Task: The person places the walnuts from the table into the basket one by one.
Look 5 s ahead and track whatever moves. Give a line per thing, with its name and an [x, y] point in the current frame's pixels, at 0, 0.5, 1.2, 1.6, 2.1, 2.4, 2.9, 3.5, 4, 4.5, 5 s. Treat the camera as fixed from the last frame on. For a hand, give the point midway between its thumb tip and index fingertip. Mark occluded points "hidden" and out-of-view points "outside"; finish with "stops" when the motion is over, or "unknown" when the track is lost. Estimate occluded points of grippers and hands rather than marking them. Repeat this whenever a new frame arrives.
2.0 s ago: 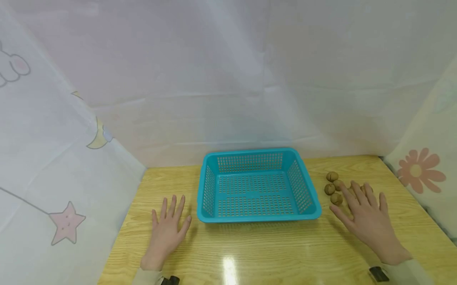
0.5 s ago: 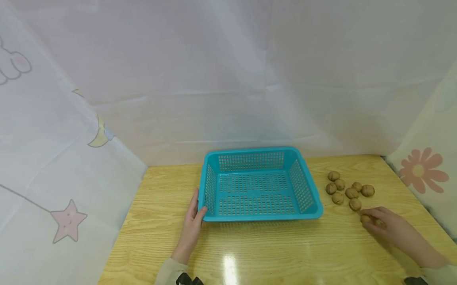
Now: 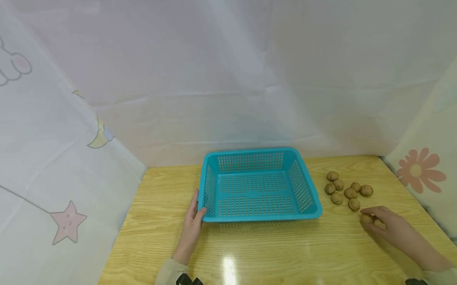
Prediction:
brown walnut: [366, 219] [351, 203] [309, 176] [279, 168] [248, 164] [237, 173] [235, 180] stops
right hand: [370, 222] [356, 207] [312, 178] [282, 170] [252, 167] [240, 175] [237, 182] [247, 172] [277, 171] [321, 181] [352, 198]

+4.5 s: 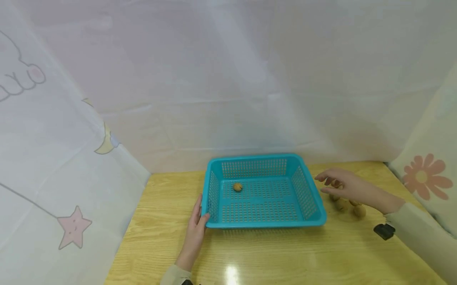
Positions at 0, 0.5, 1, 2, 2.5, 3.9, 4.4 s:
brown walnut: [359, 211] [359, 211] [358, 211] [355, 207] [339, 196] [251, 180] [249, 185]
right hand: [325, 187] [357, 204] [364, 210] [359, 209] [345, 199] [254, 182] [251, 187]

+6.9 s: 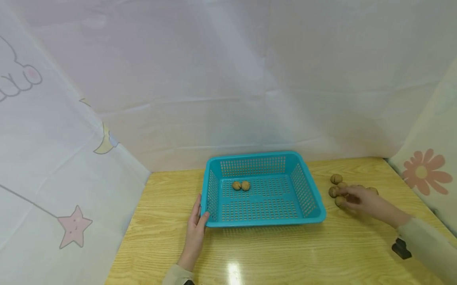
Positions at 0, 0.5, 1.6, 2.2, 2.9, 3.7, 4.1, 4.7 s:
brown walnut: [341, 202] [340, 202] [334, 191] [309, 174] [270, 168] [256, 178] [257, 182] [257, 182]
right hand: [346, 201] [345, 203] [340, 193] [313, 176] [274, 171] [257, 181] [258, 183] [265, 172]

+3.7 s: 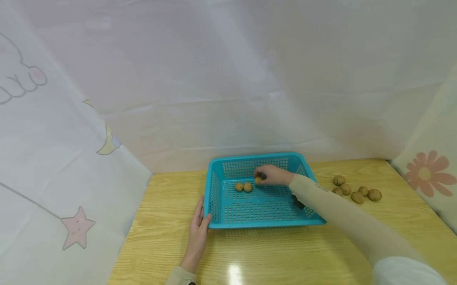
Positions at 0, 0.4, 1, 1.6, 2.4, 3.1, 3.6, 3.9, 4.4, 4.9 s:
brown walnut: [374, 195] [374, 195] [374, 195] [374, 195] [374, 195] [374, 194] [376, 196] [378, 196] [367, 193] [347, 187]
right hand: [260, 183] [261, 185] [268, 174] [306, 175] [366, 186] [378, 194] [377, 196] [380, 196] [371, 194] [352, 189]

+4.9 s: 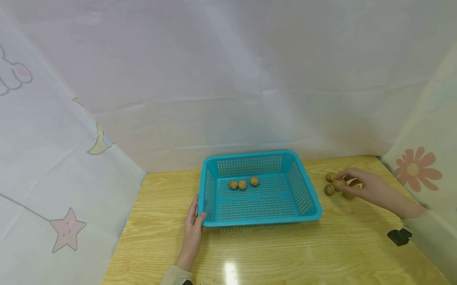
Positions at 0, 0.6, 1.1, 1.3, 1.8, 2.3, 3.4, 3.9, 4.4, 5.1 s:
brown walnut: [339, 184] [302, 174] [270, 173] [260, 177] [246, 190] [244, 196] [247, 196] stops
right hand: [344, 185] [305, 176] [273, 177] [263, 179] [247, 193] [246, 199] [268, 186] [299, 186] [329, 189] [356, 193]

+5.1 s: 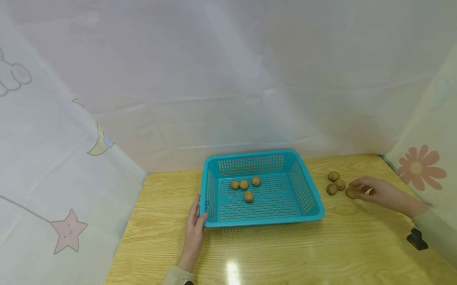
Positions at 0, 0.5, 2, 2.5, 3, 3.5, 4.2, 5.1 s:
brown walnut: [351, 192] [348, 193] [321, 178] [292, 170] [267, 170] [256, 183] [250, 190] [251, 190]
right hand: [359, 193] [353, 195] [327, 180] [297, 173] [271, 173] [259, 184] [253, 192] [268, 181]

